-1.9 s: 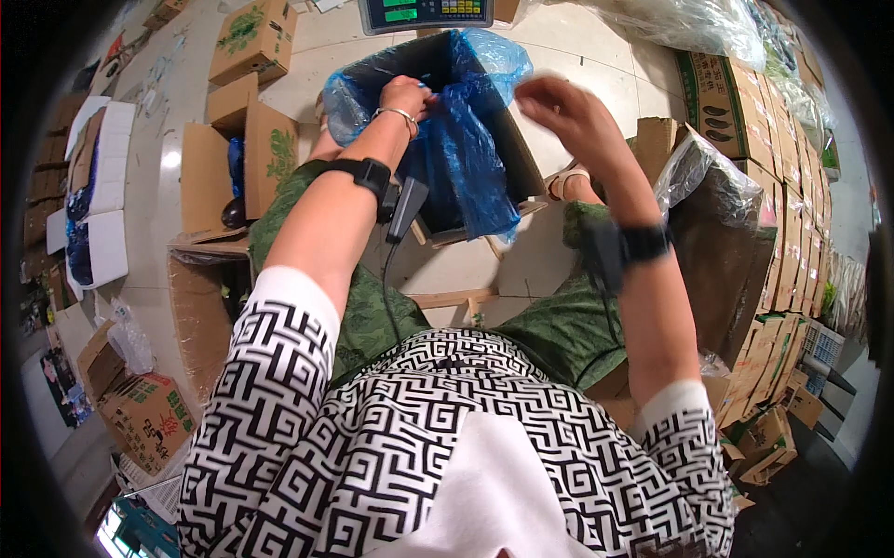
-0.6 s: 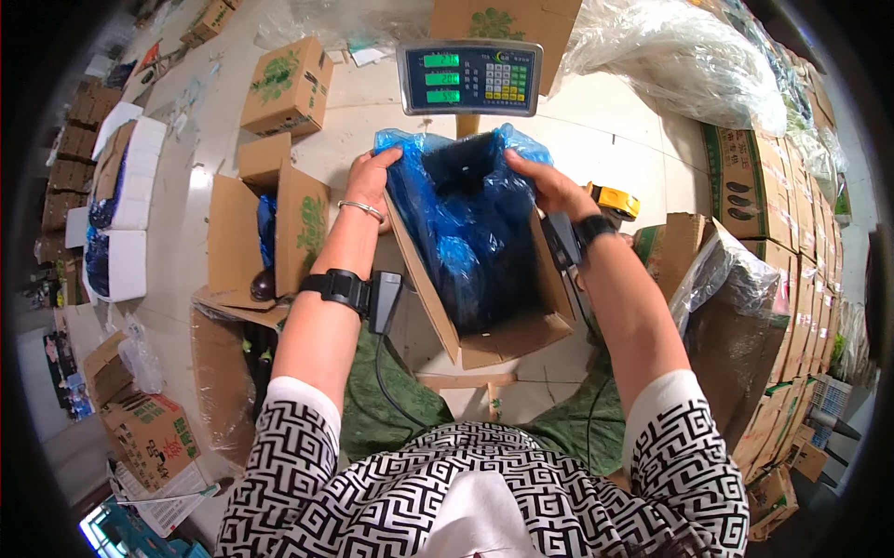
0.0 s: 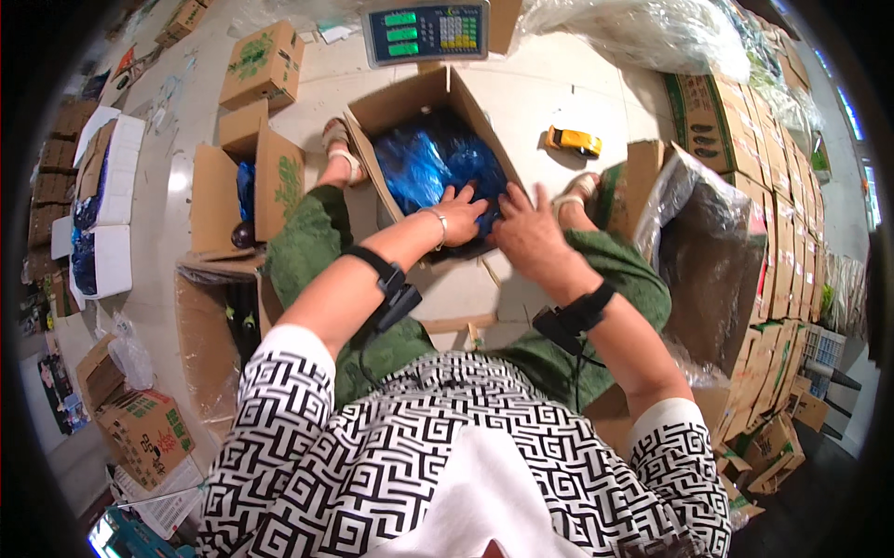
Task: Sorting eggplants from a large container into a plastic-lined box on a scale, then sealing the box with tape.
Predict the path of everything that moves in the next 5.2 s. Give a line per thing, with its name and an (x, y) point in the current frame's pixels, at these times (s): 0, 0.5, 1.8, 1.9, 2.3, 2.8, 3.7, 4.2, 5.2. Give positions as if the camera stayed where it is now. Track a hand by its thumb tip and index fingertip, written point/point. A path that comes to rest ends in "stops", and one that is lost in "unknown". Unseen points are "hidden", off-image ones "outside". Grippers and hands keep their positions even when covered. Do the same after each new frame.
cardboard box with green print: (433, 160) (445, 166) (446, 177) (442, 177) (439, 184) (439, 182) (434, 188) (445, 182) (433, 172)
blue plastic liner bag: (436, 167) (458, 186) (469, 164) (455, 164) (455, 164) hidden hidden hidden hidden
yellow tape dispenser: (573, 142) (573, 142) (573, 142) (573, 142) (573, 142) (573, 142) (573, 142) (569, 142) (468, 149)
left hand: (465, 225)/(476, 207) (438, 192)/(465, 172) (450, 140)/(436, 104) (452, 138)/(435, 100) (407, 114)/(387, 107) (420, 131)/(399, 107) (389, 137)/(371, 116) (402, 138)/(383, 113) (432, 117)/(435, 120)
right hand: (498, 240)/(497, 222) (787, 332)/(799, 309) (457, 210)/(448, 191) (467, 210)/(456, 196) (465, 209)/(487, 175) (459, 210)/(467, 185) (531, 122)/(537, 110) (570, 153)/(580, 138) (464, 181)/(490, 136)

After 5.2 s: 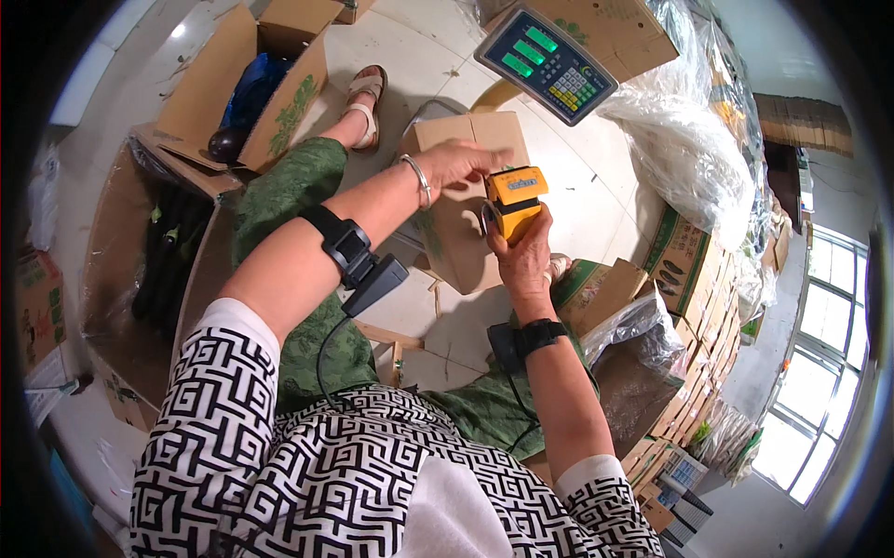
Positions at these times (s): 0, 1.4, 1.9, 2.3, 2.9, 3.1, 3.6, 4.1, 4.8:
cardboard box with green print: (464, 202) (464, 202) (450, 205) (473, 186) (473, 206) (477, 206) (465, 205) (437, 191) (458, 193)
yellow tape dispenser: (514, 204) (502, 186) (507, 221) (507, 219) (510, 334) (497, 342) (457, 300) (478, 291) (592, 342)
left hand: (508, 155)/(498, 154) (452, 76)/(444, 76) (426, 140)/(416, 148) (420, 111)/(417, 114) (486, 116)/(456, 102) (491, 116)/(461, 103) (483, 115)/(448, 106) (389, 121)/(370, 132) (361, 170)/(373, 184)
right hand: (488, 228)/(536, 202) (487, 226)/(516, 173) (499, 256)/(522, 204) (498, 255)/(520, 206) (504, 365)/(521, 325) (492, 371)/(507, 332) (457, 299)/(468, 286) (467, 305)/(487, 299) (578, 374)/(615, 340)

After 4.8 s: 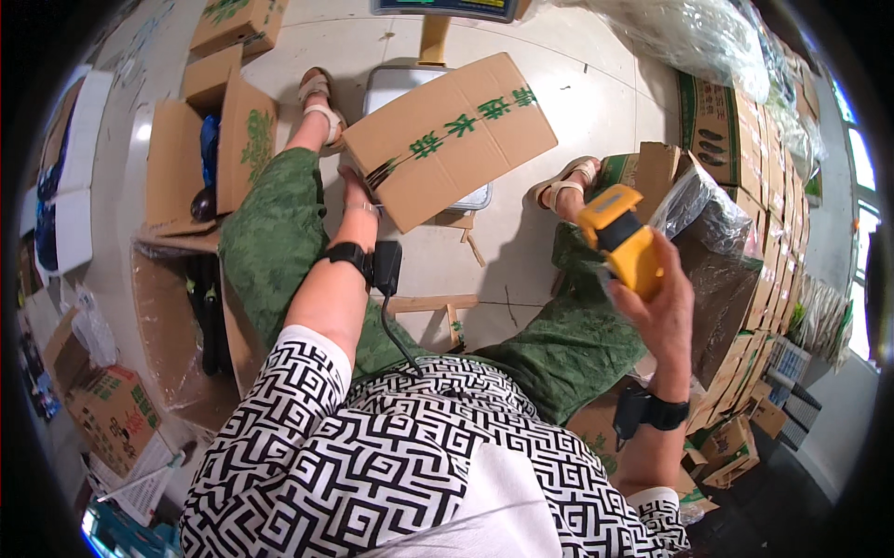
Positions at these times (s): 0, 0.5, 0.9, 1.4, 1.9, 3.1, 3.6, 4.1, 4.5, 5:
cardboard box with green print: (450, 139) (445, 132) (445, 132) (445, 132) (441, 179) (425, 118) (481, 209) (464, 146) (417, 117) (426, 101)
yellow tape dispenser: (623, 241) (559, 292) (527, 278) (537, 262) (500, 242) (491, 200) (529, 284) (468, 120) (450, 115) (484, 249)
left hand: (341, 162)/(364, 169) (497, 234)/(514, 219) (499, 216)/(506, 218) (353, 31)/(350, 35) (402, 131)/(409, 129) (412, 54)/(390, 74) (490, 141)/(468, 153) (427, 110)/(405, 69) (413, 166)/(399, 97) (408, 170)/(394, 96)
right hand: (619, 285)/(651, 230) (551, 323)/(608, 282) (526, 309)/(573, 265) (532, 298)/(563, 251) (496, 265)/(517, 227) (494, 232)/(514, 188) (526, 308)/(549, 270) (462, 153)/(497, 131) (442, 138)/(481, 121) (478, 271)/(504, 237)

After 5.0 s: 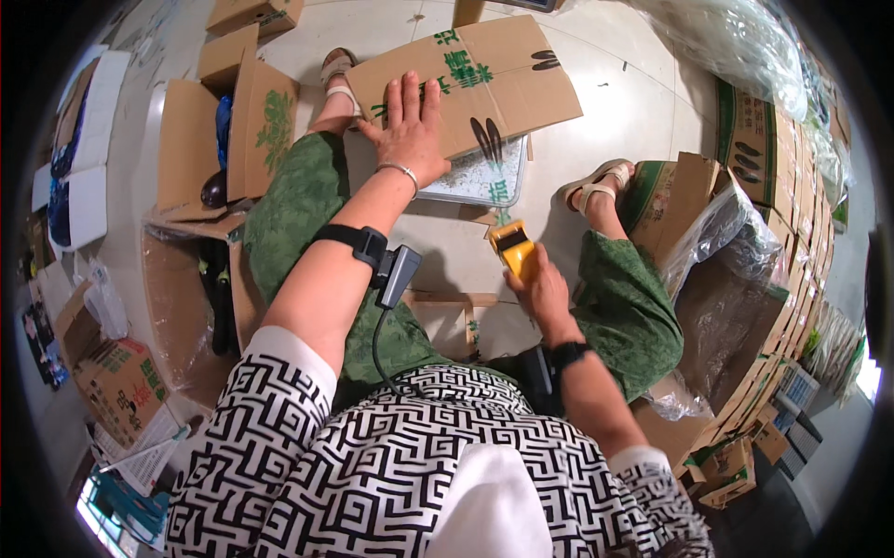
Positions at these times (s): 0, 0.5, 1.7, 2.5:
cardboard box with green print: (465, 91) (511, 85) (471, 175) (287, 254)
yellow tape dispenser: (514, 251) (500, 230) hidden hidden
left hand: (441, 162)/(431, 82) (438, 163)/(429, 80) (456, 156)/(430, 157) (252, 237)/(273, 149)
right hand: (506, 273)/(535, 240) (498, 247)/(516, 243) (524, 187)/(498, 187) (647, 98)/(578, 52)

